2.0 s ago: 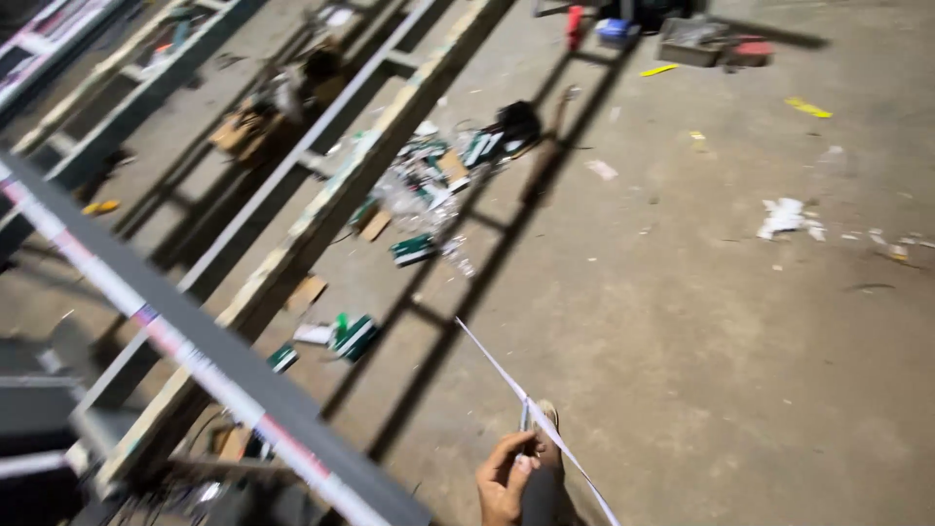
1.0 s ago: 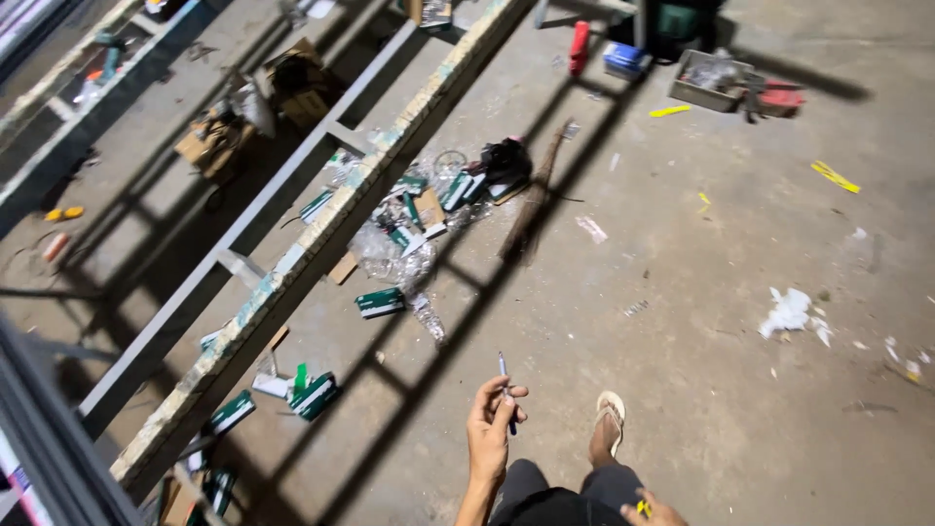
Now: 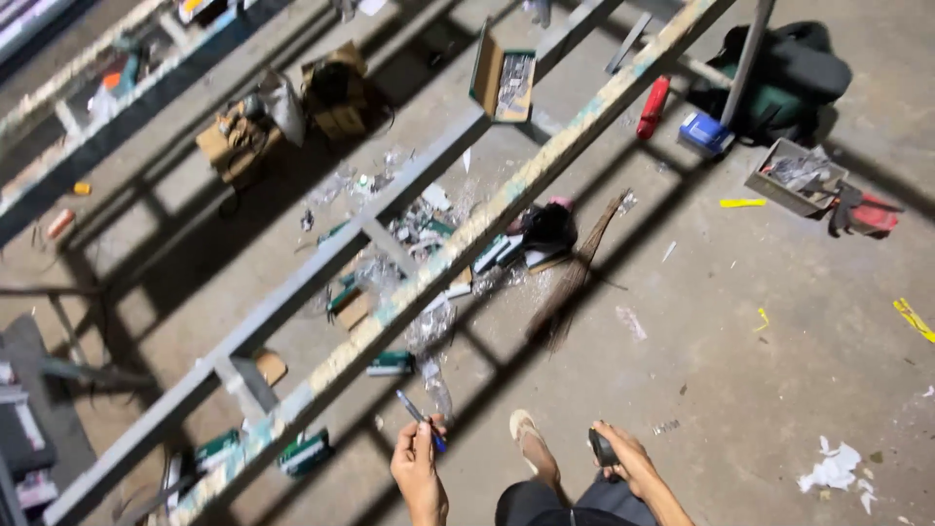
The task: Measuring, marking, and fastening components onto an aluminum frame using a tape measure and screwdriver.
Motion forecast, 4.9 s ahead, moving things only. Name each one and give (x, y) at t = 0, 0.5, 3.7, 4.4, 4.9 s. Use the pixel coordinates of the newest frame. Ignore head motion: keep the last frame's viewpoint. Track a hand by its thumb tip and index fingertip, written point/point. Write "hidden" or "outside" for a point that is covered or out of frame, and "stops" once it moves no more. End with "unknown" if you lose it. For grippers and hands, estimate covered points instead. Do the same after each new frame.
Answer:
white and blue marker pen: (421, 421) (439, 315) outside outside outside
yellow and black tape measure: (602, 447) (561, 304) hidden hidden hidden
left hand: (423, 427)/(427, 421) (443, 318)/(446, 317) unknown
right hand: (594, 421)/(592, 441) (557, 318)/(558, 291) outside outside outside

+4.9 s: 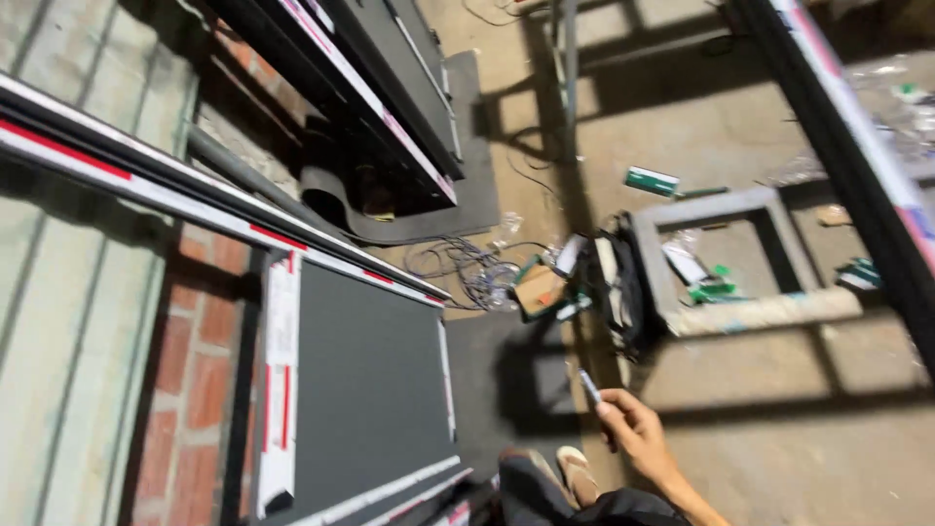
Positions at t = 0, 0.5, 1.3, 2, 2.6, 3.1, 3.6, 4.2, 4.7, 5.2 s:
white and blue marker pen: (596, 397) (537, 211) outside outside (612, 26) outside outside outside outside outside
right hand: (601, 408)/(594, 404) (542, 221)/(542, 216) outside outside (608, 17)/(611, 28) outside outside outside unknown

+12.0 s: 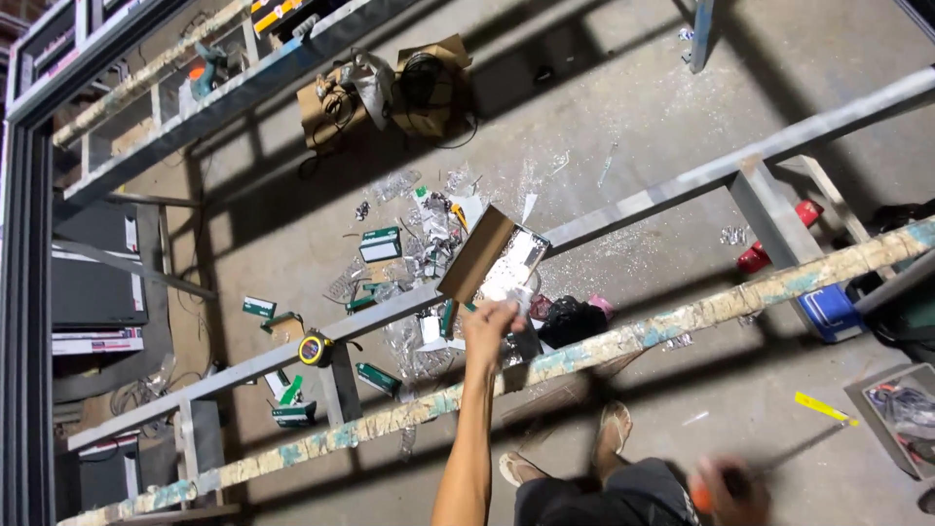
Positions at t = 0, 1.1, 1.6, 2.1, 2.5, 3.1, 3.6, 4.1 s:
long orange-handled screwdriver: (742, 479) (649, 405) (653, 392) (637, 393) (669, 384) (684, 380) (652, 372) (706, 392)
small stack of metal corner plates: (517, 302) (588, 396) (594, 400) (584, 390) (624, 380) (634, 377) (608, 369) (657, 383)
left hand: (514, 306)/(515, 305) (570, 392)/(582, 395) (574, 398)/(581, 387) (573, 398)/(578, 388) (532, 314)/(536, 340) (523, 305)/(529, 307) (576, 354)/(577, 354) (513, 265)/(515, 266)
right hand: (692, 448)/(695, 466) (606, 408)/(605, 407) (607, 408)/(595, 383) (594, 399)/(597, 401) (630, 380)/(638, 386) (642, 375)/(646, 377) (607, 366)/(611, 372) (663, 383)/(668, 393)

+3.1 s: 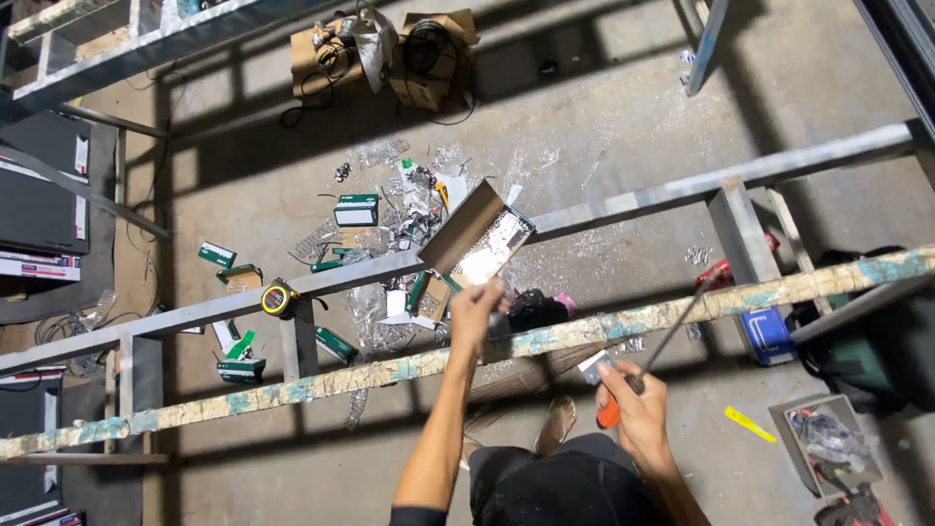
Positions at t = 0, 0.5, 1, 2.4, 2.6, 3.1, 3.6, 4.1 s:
long orange-handled screwdriver: (640, 377) (613, 365) (658, 390) (669, 387) (635, 373) (642, 386) (687, 416) (569, 411)
small stack of metal corner plates: (595, 368) (572, 357) (614, 377) (623, 368) (589, 361) (596, 375) (641, 397) (528, 400)
small metal corner plate: hidden hidden hidden (515, 258) (564, 339) hidden hidden hidden
left hand: (500, 286)/(505, 289) (545, 339)/(546, 339) (494, 248)/(496, 249) (522, 272)/(527, 266) (549, 355)/(555, 343) (525, 308)/(535, 317) (510, 240)/(509, 247) (489, 419)/(481, 411)
right hand: (602, 367)/(606, 370) (571, 355)/(575, 361) (620, 377)/(623, 387) (633, 373)/(637, 376) (596, 364)/(596, 373) (602, 377)/(600, 382) (649, 399)/(647, 408) (531, 404)/(532, 418)

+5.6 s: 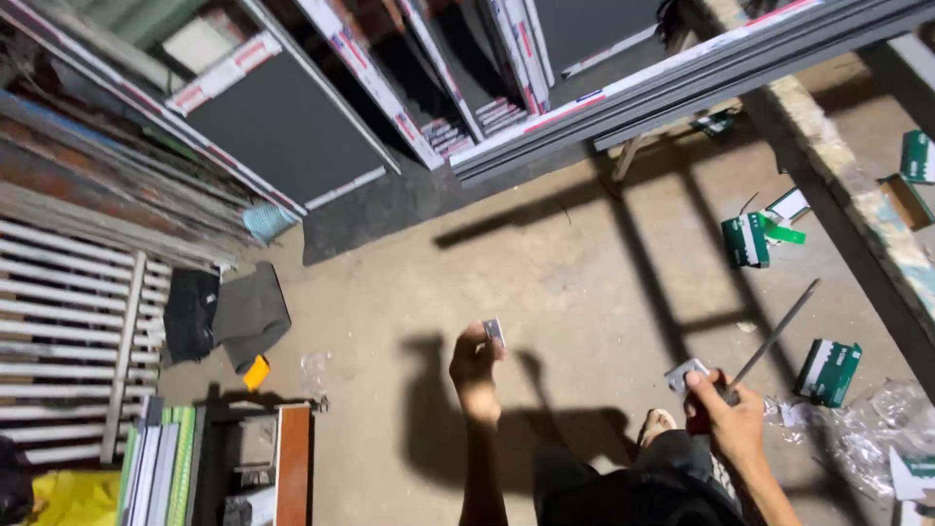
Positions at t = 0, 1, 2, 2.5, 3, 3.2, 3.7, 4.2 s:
long orange-handled screwdriver: (733, 386) (610, 297) (619, 296) (611, 297) (580, 277) (558, 262) (577, 266) (595, 266)
small stack of metal corner plates: (687, 377) (586, 281) (593, 280) (586, 282) (555, 265) (531, 251) (550, 259) (569, 258)
small metal corner plate: (494, 333) (457, 187) (463, 185) (469, 181) hidden hidden hidden hidden
small metal corner plate: hidden hidden hidden hidden hidden hidden (493, 216) (451, 186)
left hand: (494, 342)/(481, 330) (450, 191)/(450, 190) (468, 199)/(448, 185) (498, 190)/(466, 179) (538, 266)/(539, 260) (521, 249)/(522, 252) (482, 221)/(490, 226) (444, 190)/(449, 189)
right hand: (691, 376)/(698, 396) (589, 282)/(589, 296) (597, 280)/(595, 293) (591, 279)/(587, 294) (559, 264)/(555, 280) (535, 252)/(534, 267) (552, 256)/(554, 270) (572, 255)/(571, 271)

